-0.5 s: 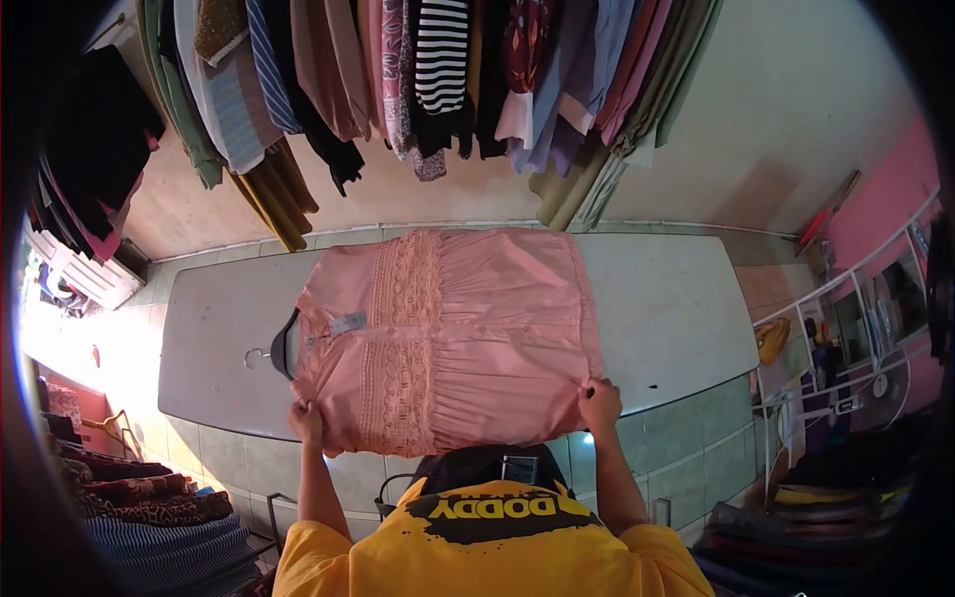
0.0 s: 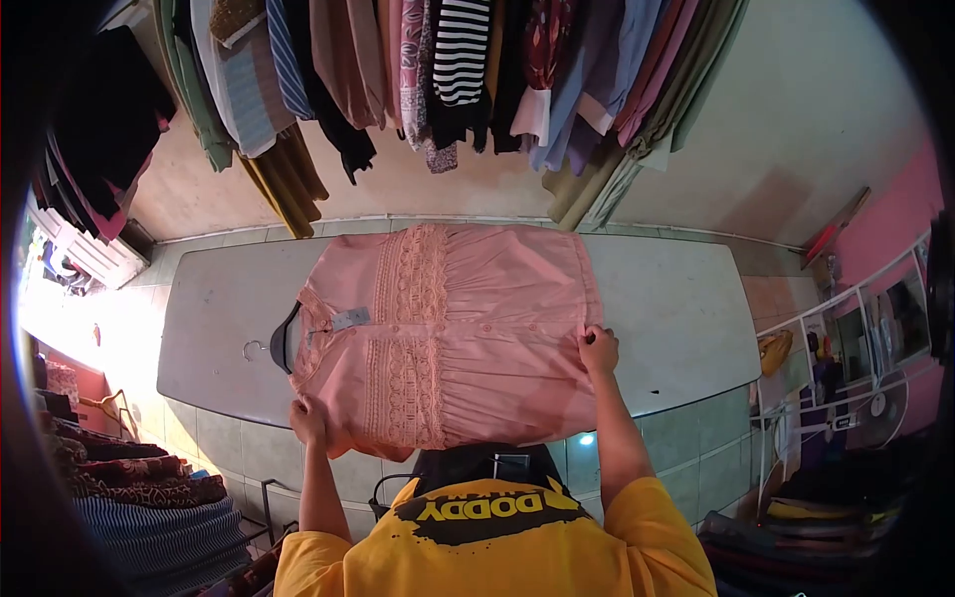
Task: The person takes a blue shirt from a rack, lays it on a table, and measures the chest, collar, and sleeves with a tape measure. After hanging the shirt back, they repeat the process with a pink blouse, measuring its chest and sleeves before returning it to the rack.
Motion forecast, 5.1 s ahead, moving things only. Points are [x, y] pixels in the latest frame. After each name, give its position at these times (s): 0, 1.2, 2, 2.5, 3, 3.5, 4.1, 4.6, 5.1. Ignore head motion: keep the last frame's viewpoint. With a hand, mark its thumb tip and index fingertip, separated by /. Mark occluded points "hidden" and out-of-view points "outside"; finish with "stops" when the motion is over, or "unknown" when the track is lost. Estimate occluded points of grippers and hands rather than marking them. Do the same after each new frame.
retractable tape measure with black strap: [588, 337] [495, 409] [405, 387] [434, 383] [463, 377] [460, 378] [494, 356] [566, 374] [847, 288]
left hand: [306, 394]/[305, 404] [414, 404]/[419, 392] [285, 382]/[287, 383] [287, 372]/[289, 379] [288, 373]/[288, 379] [288, 373]/[288, 379] [326, 350]/[327, 352] [377, 403]/[362, 377] [380, 405]/[362, 379]
right hand: [583, 336]/[589, 335] [482, 419]/[493, 399] [528, 385]/[536, 379] [556, 378]/[560, 373] [613, 366]/[620, 364] [613, 365]/[619, 363] [546, 359]/[552, 345] [545, 374]/[553, 359] [810, 240]/[812, 239]

